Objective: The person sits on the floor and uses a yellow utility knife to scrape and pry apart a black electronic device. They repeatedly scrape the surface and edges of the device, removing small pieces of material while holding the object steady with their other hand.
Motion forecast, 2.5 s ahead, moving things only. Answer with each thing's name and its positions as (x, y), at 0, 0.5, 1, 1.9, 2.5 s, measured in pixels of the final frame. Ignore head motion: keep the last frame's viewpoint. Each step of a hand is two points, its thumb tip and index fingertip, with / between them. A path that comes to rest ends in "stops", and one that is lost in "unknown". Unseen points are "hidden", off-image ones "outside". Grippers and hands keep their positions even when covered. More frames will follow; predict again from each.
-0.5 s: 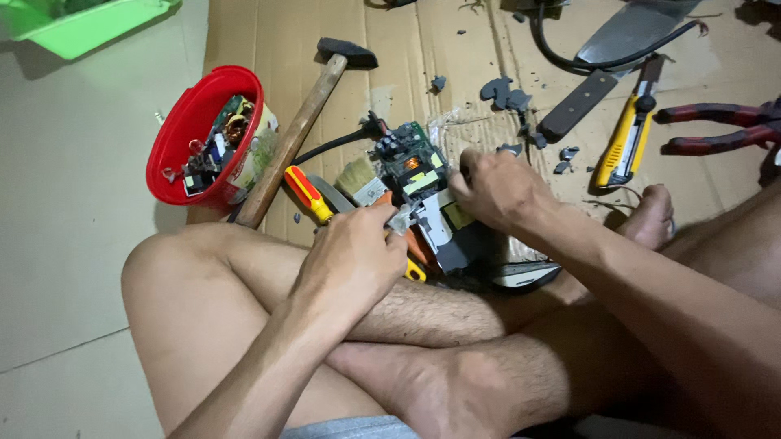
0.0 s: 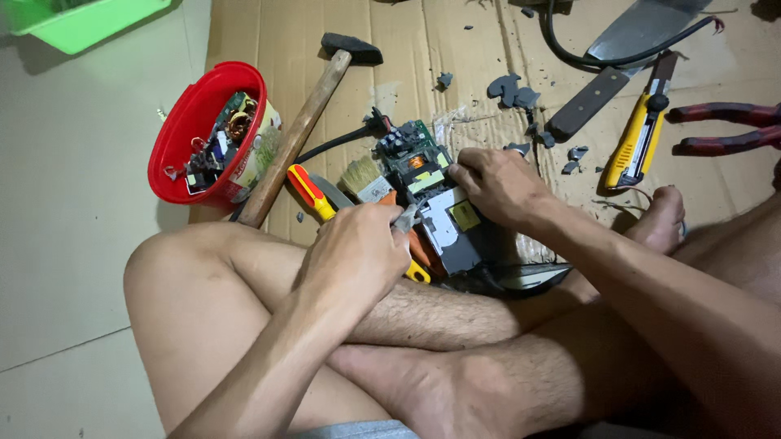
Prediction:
black electronic device with exposed circuit board: (433, 195) (432, 194) (426, 169) stops
small metal scraping tool: (405, 218) (398, 216) (384, 193) (413, 205) (420, 182)
left hand: (397, 234)/(403, 220) (395, 235)/(406, 216) (378, 208)/(382, 188) (398, 217)/(399, 196) (422, 232)/(411, 194)
right hand: (451, 171)/(464, 183) (426, 216)/(461, 194) (441, 210)/(449, 178) (432, 211)/(446, 200) (445, 217)/(449, 202)

